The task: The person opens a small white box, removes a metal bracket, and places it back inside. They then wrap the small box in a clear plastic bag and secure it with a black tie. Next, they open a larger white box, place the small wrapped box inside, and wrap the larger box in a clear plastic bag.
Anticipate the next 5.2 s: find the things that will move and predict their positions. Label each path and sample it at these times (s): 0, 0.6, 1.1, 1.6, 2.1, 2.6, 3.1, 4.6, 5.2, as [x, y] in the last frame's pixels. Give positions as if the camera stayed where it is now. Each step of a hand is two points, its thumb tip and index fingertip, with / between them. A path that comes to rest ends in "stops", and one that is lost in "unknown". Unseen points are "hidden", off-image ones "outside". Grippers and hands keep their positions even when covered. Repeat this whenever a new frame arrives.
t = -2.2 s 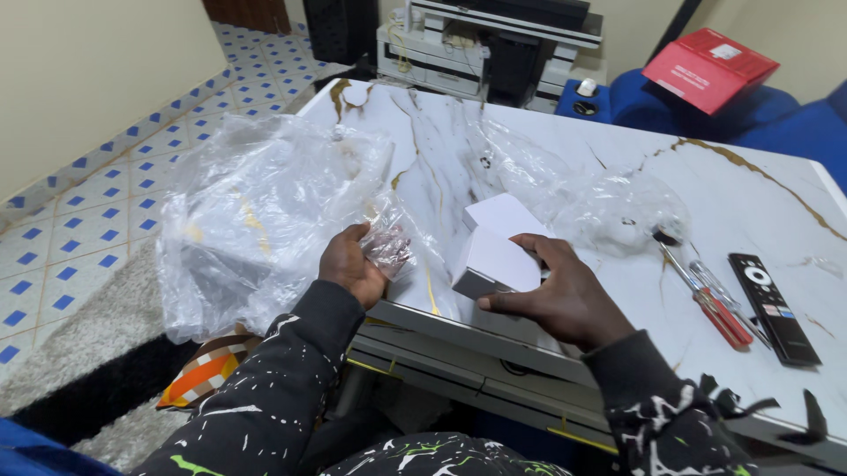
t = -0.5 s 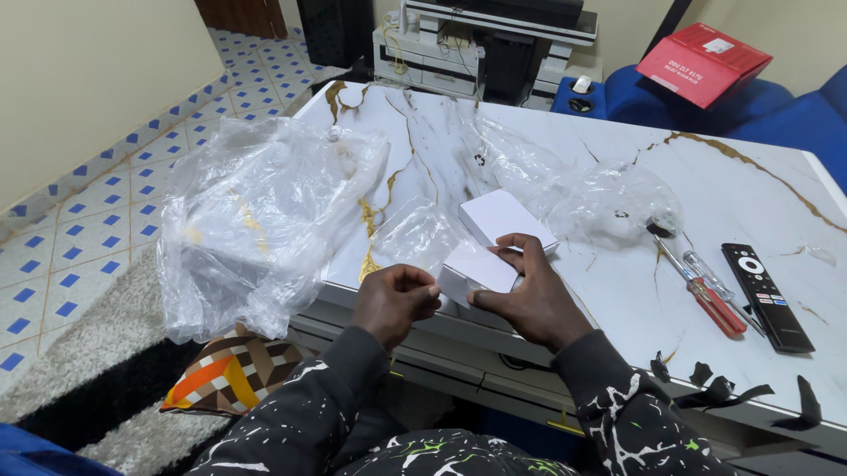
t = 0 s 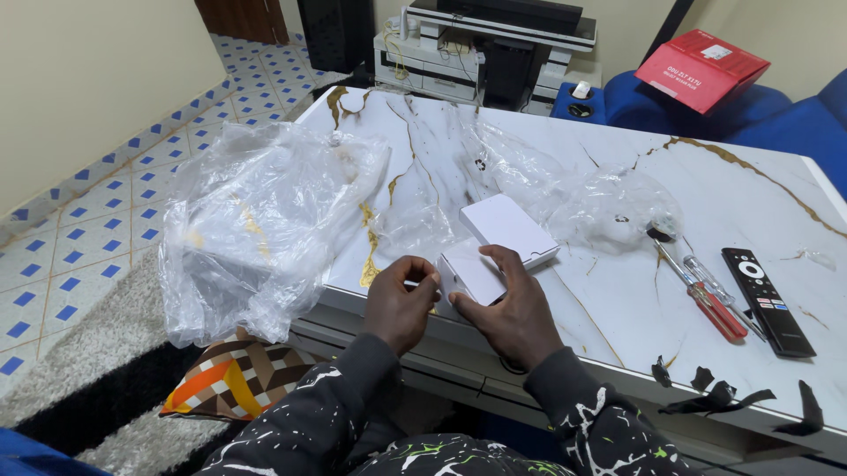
small white box: [471, 274] [469, 270] [459, 263] [460, 266] [450, 272] [449, 267] [447, 274] [454, 266] [454, 264]
small clear plastic bag: [417, 238] [431, 231] [428, 247] [450, 271] [449, 284] [449, 296] [447, 305] [451, 298] [458, 282]
left hand: [434, 275]/[435, 280] [427, 253]/[428, 273] [453, 267]/[456, 275] [462, 297]/[470, 304] [454, 324]/[456, 331] [434, 296]/[433, 302] [444, 299]/[444, 319] [441, 286]/[433, 273] [458, 294]/[469, 285]
right hand: [457, 301]/[485, 255] [461, 281]/[489, 276] [455, 300]/[490, 253] [490, 299]/[494, 286] [482, 305]/[489, 292] [467, 294]/[484, 282] [472, 298]/[482, 331] [494, 314]/[504, 327] [470, 321]/[472, 306]

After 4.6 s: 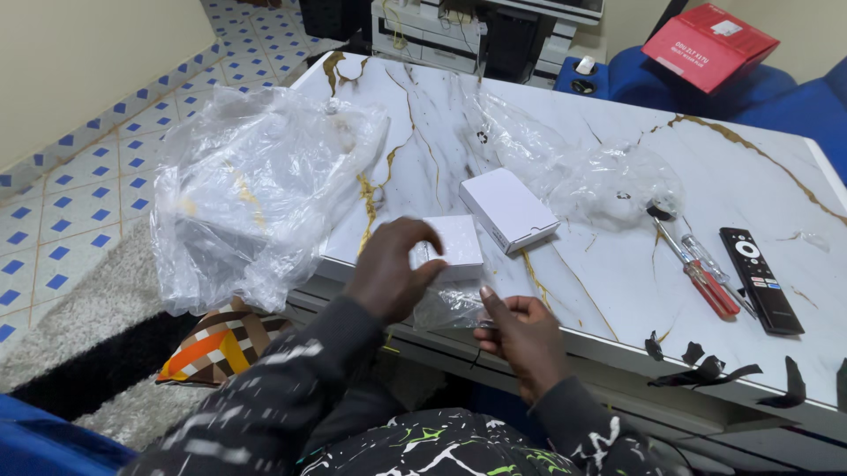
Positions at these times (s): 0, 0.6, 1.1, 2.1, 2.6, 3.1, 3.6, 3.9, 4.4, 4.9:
small clear plastic bag: [447, 280] [454, 264] [445, 276] [453, 271] [452, 262] [449, 259] [450, 262] [447, 259] [451, 251] [450, 249]
left hand: [438, 268]/[429, 255] [454, 276]/[466, 267] [423, 292]/[425, 306] [444, 313]/[449, 290] [444, 303]/[446, 295] [447, 288]/[441, 284] [445, 283]/[434, 290] [452, 293]/[442, 270] [447, 285]/[446, 277] [447, 279]/[444, 274]
right hand: [490, 296]/[500, 309] [466, 303]/[468, 288] [448, 342]/[447, 285] [472, 299]/[484, 283] [473, 308]/[467, 283] [468, 287]/[471, 277] [462, 308]/[462, 281] [461, 295]/[463, 280] [463, 284]/[465, 280] [463, 275]/[465, 264]

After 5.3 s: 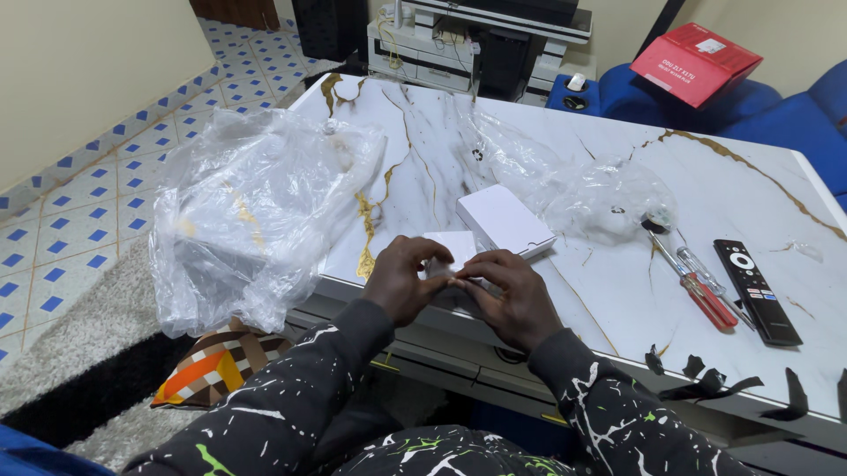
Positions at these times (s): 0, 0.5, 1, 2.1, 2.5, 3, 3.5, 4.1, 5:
small white box: [450, 255] [459, 254] [461, 267] [486, 277] [479, 274] stops
small clear plastic bag: [450, 260] [459, 258] [461, 268] [486, 278] [478, 275] stops
black tape strip: [654, 360] [654, 360] [654, 360] [524, 281] [490, 291] stops
left hand: [447, 284]/[445, 262] [451, 280]/[442, 224] [465, 291]/[439, 238] [486, 300]/[465, 265] [485, 302]/[467, 267] [485, 303]/[471, 271] [486, 305]/[469, 275] [488, 305]/[469, 276] [493, 302]/[462, 264]
right hand: [462, 288]/[463, 276] [473, 281]/[482, 253] [640, 377]/[637, 370] [533, 294]/[533, 279] [503, 304]/[497, 289] [500, 322]/[494, 299] [498, 313]/[498, 299] [498, 314]/[493, 297] [500, 305]/[495, 282]

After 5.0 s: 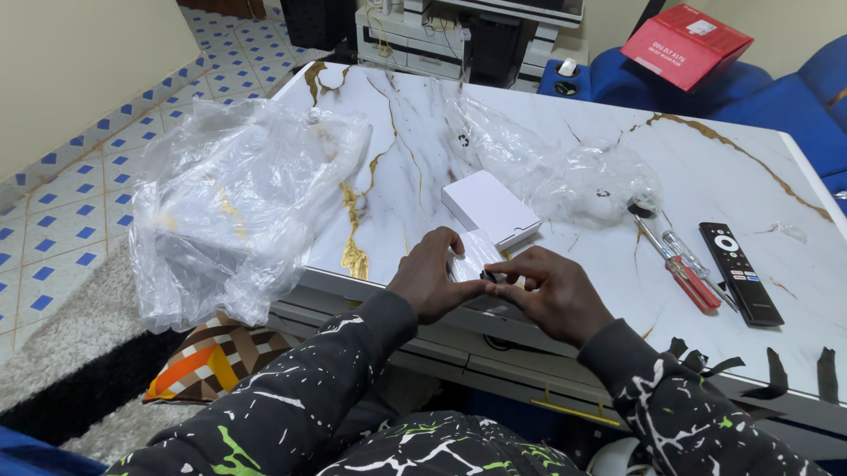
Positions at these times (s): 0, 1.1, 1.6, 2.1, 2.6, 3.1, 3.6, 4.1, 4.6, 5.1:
small white box: [474, 260] [469, 260] [468, 260] [450, 232] [393, 175] [399, 180] stops
small clear plastic bag: [472, 262] [468, 261] [466, 261] [450, 234] [393, 177] [397, 182] stops
larger white box: [491, 209] [491, 209] [491, 209] [491, 209] [491, 209] [491, 205] [486, 218] [494, 220] [483, 222] [483, 224]
black tape strip: [488, 275] [485, 270] [483, 272] [456, 258] [389, 200] [398, 209] stops
left hand: [487, 289]/[455, 252] [447, 249]/[447, 236] [475, 268]/[455, 233] [453, 272]/[428, 206] [402, 209]/[372, 155] [484, 214]/[455, 188] [496, 191]/[435, 196] [507, 205]/[449, 198] [492, 205]/[443, 200] [483, 188]/[466, 205]
right hand: [493, 292]/[488, 270] [490, 293]/[479, 277] [487, 292]/[488, 276] [529, 264]/[530, 242] [551, 215]/[559, 199] [492, 251]/[537, 211] [478, 290]/[518, 201] [505, 259]/[534, 221] [514, 265]/[526, 242] [533, 237]/[556, 232]

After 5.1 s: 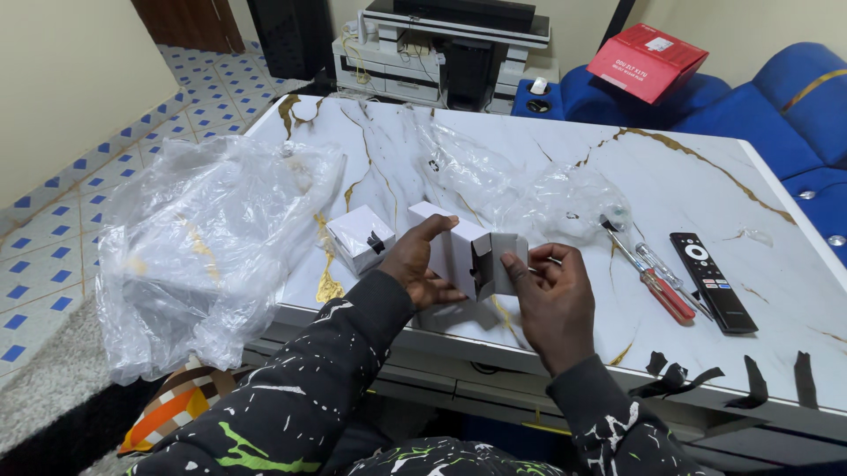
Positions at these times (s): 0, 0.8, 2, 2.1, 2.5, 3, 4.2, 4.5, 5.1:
larger white box: [459, 251] [491, 213] [489, 201] [464, 178] [413, 204] [412, 233] [463, 236] [456, 248] [458, 244]
metal bracket: hidden hidden [503, 278] [506, 277] [531, 272] [507, 271] [488, 297] stops
left hand: [456, 217]/[444, 232] [511, 231]/[437, 149] [507, 227]/[435, 115] [478, 197]/[393, 109] [415, 203]/[360, 174] [399, 209]/[399, 209] [431, 197]/[460, 218] [442, 207]/[461, 228] [447, 207]/[459, 231]
right hand: [509, 262]/[531, 256] [514, 275]/[493, 276] [516, 267]/[499, 270] [518, 265]/[503, 267] [539, 260]/[538, 261] [516, 278]/[510, 265] [496, 270]/[503, 239] [488, 286]/[504, 249] [499, 272]/[507, 249]

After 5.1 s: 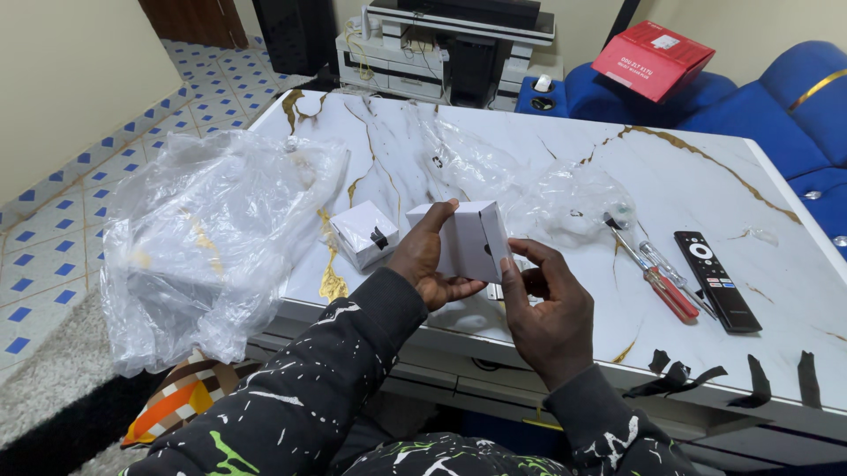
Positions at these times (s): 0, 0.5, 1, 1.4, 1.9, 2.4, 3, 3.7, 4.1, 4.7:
larger white box: [463, 239] [459, 240] [450, 236] [474, 211] [480, 239] [483, 264] [482, 268] [464, 269] [455, 280] [456, 261]
metal bracket: [496, 290] [496, 290] [496, 290] [496, 290] [496, 290] hidden hidden hidden [516, 281] [571, 216]
left hand: [452, 202]/[463, 228] [452, 204]/[465, 228] [443, 205]/[446, 219] [463, 270]/[450, 162] [441, 276]/[490, 192] [448, 289]/[504, 217] [441, 287]/[496, 223] [433, 319]/[469, 223] [428, 338]/[455, 239] [444, 324]/[445, 223]
right hand: [505, 268]/[513, 245] [500, 269]/[507, 244] [493, 274]/[485, 270] [508, 229]/[514, 197] [511, 260]/[501, 233] [515, 276]/[501, 257] [516, 283]/[507, 258] [528, 265]/[509, 250] [509, 291]/[526, 255] [591, 221]/[590, 217]

